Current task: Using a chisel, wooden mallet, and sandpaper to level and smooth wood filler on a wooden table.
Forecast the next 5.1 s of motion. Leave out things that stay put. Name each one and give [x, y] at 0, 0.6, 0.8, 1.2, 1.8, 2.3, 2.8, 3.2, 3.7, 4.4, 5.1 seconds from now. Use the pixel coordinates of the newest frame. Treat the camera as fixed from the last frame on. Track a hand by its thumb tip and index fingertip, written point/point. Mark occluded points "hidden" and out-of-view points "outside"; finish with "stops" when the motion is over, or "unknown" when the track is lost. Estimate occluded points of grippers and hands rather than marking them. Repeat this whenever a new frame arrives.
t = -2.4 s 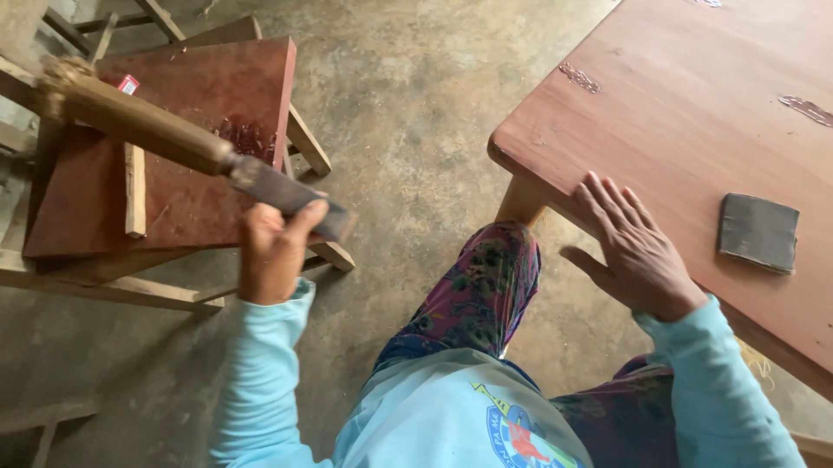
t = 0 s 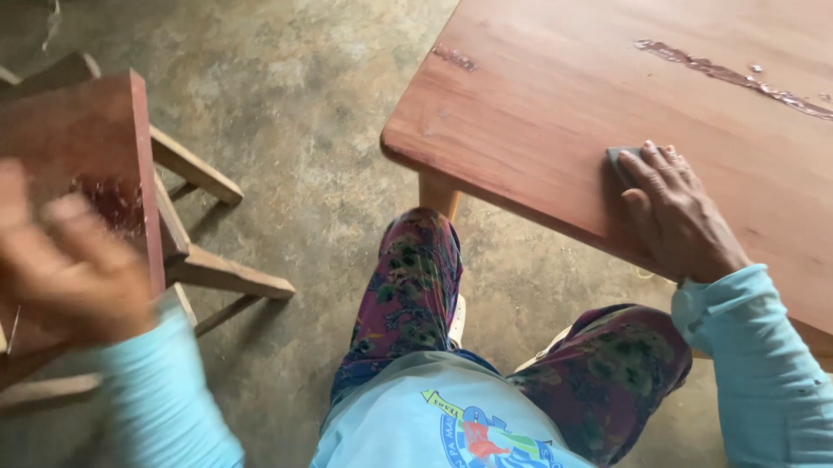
dark folded sandpaper pad: [633, 169] [618, 175] [614, 157] [499, 140] [420, 108] [401, 101] [418, 101] [413, 105] [414, 107] [417, 109] [453, 142]
left hand: [61, 216]/[19, 180] [340, 125]/[370, 126] [336, 121]/[370, 118] [366, 137]/[400, 127] [355, 149]/[400, 129] [364, 150]/[403, 137] [365, 152]/[401, 140] [369, 153]/[405, 143] [370, 153]/[406, 146] [373, 157]/[402, 146] [405, 175]/[389, 160]
right hand: [629, 194]/[629, 155] [637, 193]/[615, 159] [621, 179]/[600, 144] [504, 188]/[486, 144] [435, 150]/[407, 134] [417, 148]/[391, 127] [431, 144]/[406, 116] [423, 155]/[404, 123] [421, 159]/[402, 126] [424, 164]/[394, 146] [461, 185]/[431, 163]

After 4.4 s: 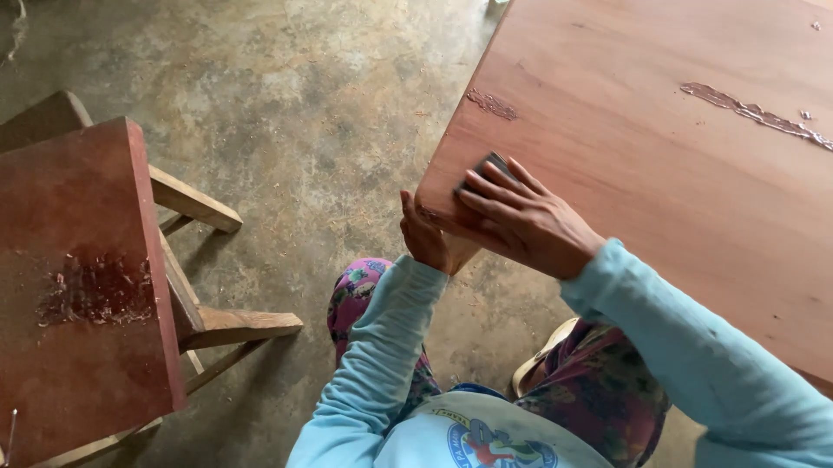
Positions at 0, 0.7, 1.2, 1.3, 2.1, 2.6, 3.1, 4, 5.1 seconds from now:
dark folded sandpaper pad: [484, 181] [530, 224] [522, 216] [507, 206] [500, 197] [499, 194] [484, 164] [485, 153] [456, 132]
left hand: [401, 199]/[431, 185] [430, 211]/[411, 194] [404, 201]/[428, 190] [408, 203]/[432, 190] [415, 205]/[406, 189] [417, 184]/[435, 175] [418, 171]/[438, 159] [392, 248]/[412, 227] [444, 174]/[463, 153]
right hand: [485, 237]/[452, 219] [532, 268]/[498, 242] [527, 260]/[493, 234] [515, 254]/[486, 225] [506, 244]/[482, 213] [505, 240]/[481, 207] [492, 198]/[465, 176] [494, 184]/[467, 166] [461, 163]/[437, 145]

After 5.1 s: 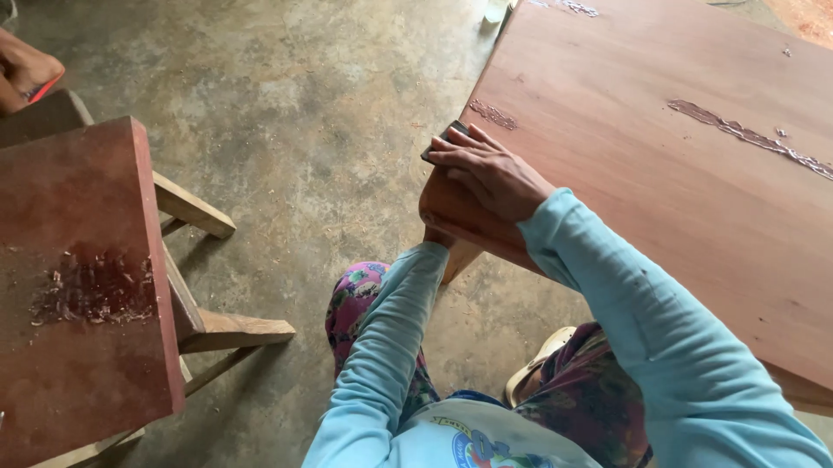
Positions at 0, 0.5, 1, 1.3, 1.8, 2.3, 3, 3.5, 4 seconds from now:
dark folded sandpaper pad: [450, 146] [448, 143] [496, 193] [527, 222] [504, 213] [488, 212] [492, 223] [508, 228] [516, 235]
left hand: [436, 186]/[455, 166] [428, 189]/[449, 170] [437, 196]/[451, 183] [433, 197]/[450, 183] [441, 196]/[450, 182] [457, 200]/[460, 187] [457, 202]/[459, 187] [442, 202]/[453, 188] [446, 205]/[454, 191]
right hand: [455, 175]/[432, 157] [454, 173]/[429, 156] [505, 232]/[479, 204] [533, 267]/[507, 235] [509, 261]/[488, 225] [498, 260]/[474, 228] [497, 263]/[471, 234] [514, 270]/[488, 238] [519, 275]/[494, 242]

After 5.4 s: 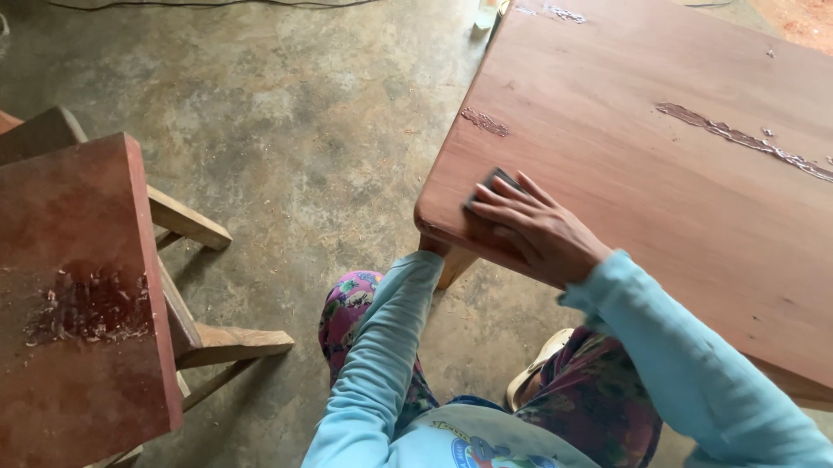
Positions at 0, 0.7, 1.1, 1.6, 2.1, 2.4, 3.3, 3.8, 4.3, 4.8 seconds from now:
dark folded sandpaper pad: [492, 195] [707, 203] [709, 217] [701, 217] [701, 223] [691, 226] [683, 235] [681, 233] [635, 206] [526, 198]
left hand: [426, 188]/[452, 174] [644, 327]/[640, 274] [505, 213]/[477, 163] [630, 299]/[619, 223] [486, 150]/[443, 103] [623, 280]/[611, 217] [490, 189]/[483, 152] [522, 241]/[510, 193] [350, 124]/[378, 107] [456, 236]/[460, 222]
right hand: [500, 230]/[476, 204] [719, 219]/[722, 186] [728, 222]/[725, 192] [718, 225]/[715, 195] [763, 216]/[729, 197] [747, 214]/[716, 200] [738, 218]/[711, 204] [732, 220]/[709, 202] [635, 223]/[622, 191] [521, 240]/[503, 200]

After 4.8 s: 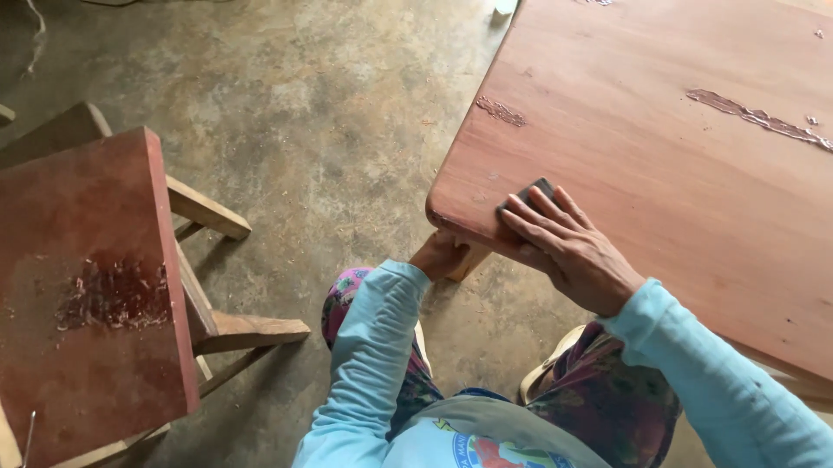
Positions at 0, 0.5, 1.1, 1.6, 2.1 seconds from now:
dark folded sandpaper pad: [530, 207] [522, 201] [523, 205] [595, 188] [639, 191]
left hand: [464, 239]/[469, 224] [488, 252]/[485, 218] [491, 251]/[483, 210] [490, 252]/[484, 224] [490, 252]/[487, 225]
right hand: [525, 250]/[507, 209] [522, 244]/[498, 206] [530, 246]/[496, 210] [625, 194]/[617, 159] [684, 203]/[677, 163]

